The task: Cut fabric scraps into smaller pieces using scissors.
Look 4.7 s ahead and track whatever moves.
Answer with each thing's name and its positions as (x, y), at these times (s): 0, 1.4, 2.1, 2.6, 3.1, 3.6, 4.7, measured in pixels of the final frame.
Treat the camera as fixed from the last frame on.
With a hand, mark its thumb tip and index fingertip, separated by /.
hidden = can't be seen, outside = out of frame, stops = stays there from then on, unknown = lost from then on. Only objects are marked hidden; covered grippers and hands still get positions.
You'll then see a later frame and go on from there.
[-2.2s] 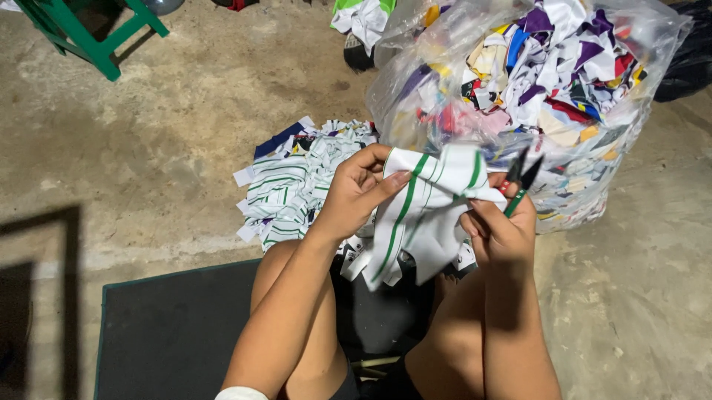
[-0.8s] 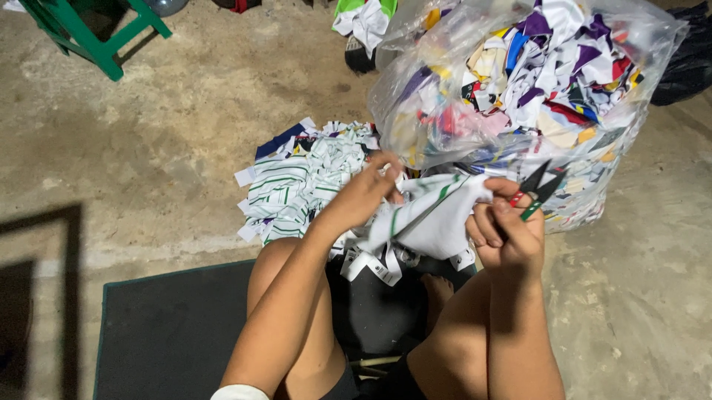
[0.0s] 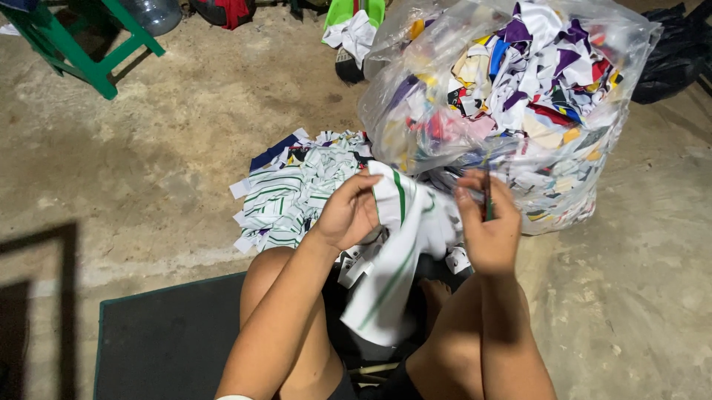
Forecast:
white fabric scrap with green stripes: (398, 244) (421, 214) (373, 199) (377, 178) (380, 173) (413, 180) (402, 174)
red and green thread snips: (487, 194) (481, 192) (450, 170) (454, 119) (434, 155) (471, 145) (453, 153)
left hand: (376, 184)/(390, 173) (398, 203)/(382, 224) (360, 128)/(370, 156) (390, 113)/(403, 114) (380, 114)/(390, 87) (411, 116)/(407, 142) (392, 123)/(393, 138)
right hand: (460, 192)/(459, 183) (437, 195)/(457, 186) (412, 186)/(416, 174) (424, 127)/(423, 119) (401, 167)/(411, 157) (450, 145)/(453, 149) (425, 153)/(445, 142)

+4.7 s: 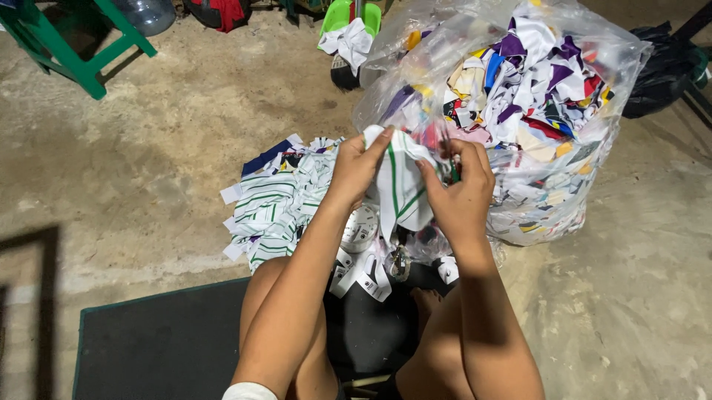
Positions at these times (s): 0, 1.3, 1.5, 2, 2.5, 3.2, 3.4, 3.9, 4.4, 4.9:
red and green thread snips: (452, 161) (431, 178) stops
left hand: (392, 130)/(392, 144) (400, 140)/(402, 156) (404, 142)/(403, 160) (407, 140)/(405, 163) (406, 142)/(403, 163) (408, 144)/(416, 154) (406, 148)/(415, 156) (412, 150)/(419, 160) (412, 151)/(420, 163) (409, 152)/(413, 157)
right hand: (424, 160)/(445, 150) (443, 170)/(415, 179) (446, 169)/(417, 179) stops

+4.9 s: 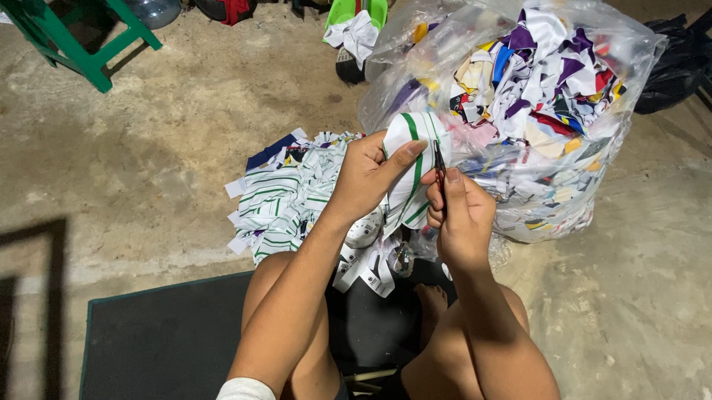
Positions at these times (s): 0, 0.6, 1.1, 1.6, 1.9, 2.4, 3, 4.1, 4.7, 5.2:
white fabric scrap with green stripes: (412, 169) (413, 174) (415, 179) (396, 168) (392, 190) (382, 221) (382, 216) (367, 177) (381, 169) (387, 172)
red and green thread snips: (439, 173) (444, 173) (445, 171) (459, 169) (453, 160) (475, 165) (463, 159) (408, 197) (411, 197) (420, 192)
left hand: (413, 148)/(417, 154) (426, 152)/(420, 160) (426, 158)/(422, 168) (394, 127)/(401, 126) (384, 157)/(399, 153) (408, 191)/(399, 198) (400, 170)/(393, 177) (379, 127)/(380, 121) (400, 139)/(398, 125) (410, 152)/(408, 133)
right hand: (454, 170)/(423, 179) (460, 168)/(427, 178) (458, 167)/(429, 180) (471, 165)/(440, 170) (443, 165)/(425, 160) (445, 172)/(452, 165) (463, 163)/(448, 152) (420, 186)/(396, 182) (423, 181)/(395, 179) (430, 181)/(402, 174)

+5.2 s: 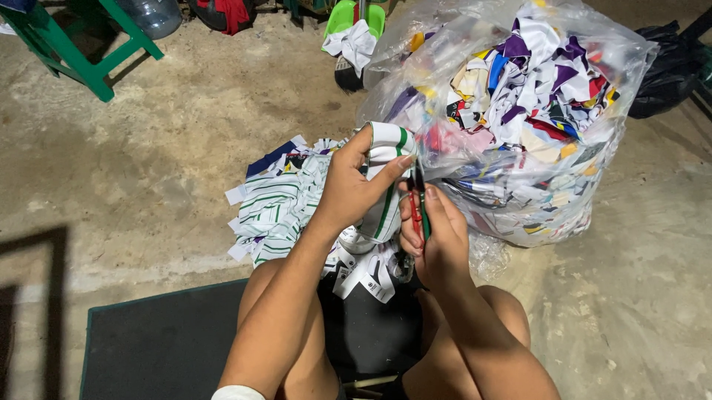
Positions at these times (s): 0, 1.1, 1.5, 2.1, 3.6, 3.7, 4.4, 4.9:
white fabric scrap with green stripes: (386, 180) (407, 183) (408, 186) (409, 187) (422, 205) (423, 203) (356, 244) (392, 167)
red and green thread snips: (419, 200) (433, 196) (435, 195) (436, 194) (507, 167) (512, 166) (459, 167) (428, 190)
left hand: (409, 160)/(407, 142) (410, 149)/(409, 147) (411, 152)/(409, 148) (409, 151)/(408, 146) (423, 180)/(423, 185) (417, 184)/(417, 189) (382, 161)/(373, 171) (359, 121)/(368, 122)
right hand: (429, 188)/(402, 182) (447, 192)/(427, 180) (448, 193)/(428, 180) (447, 191)/(428, 180) (468, 169)/(480, 161) (472, 167)/(484, 160) (472, 169)/(442, 169) (442, 184)/(407, 188)

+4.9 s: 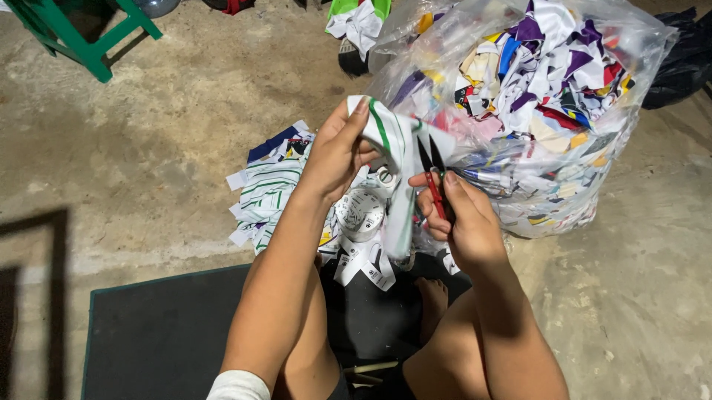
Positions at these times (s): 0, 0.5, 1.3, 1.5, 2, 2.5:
white fabric scrap with green stripes: (398, 156) (375, 138) (399, 156) stops
red and green thread snips: (435, 180) (416, 185) (431, 187) (432, 185) stops
left hand: (365, 107)/(374, 108) (391, 132)/(365, 103) (413, 147)/(389, 113) stops
right hand: (450, 175)/(413, 178) (430, 184)/(400, 187) (441, 181)/(411, 181) stops

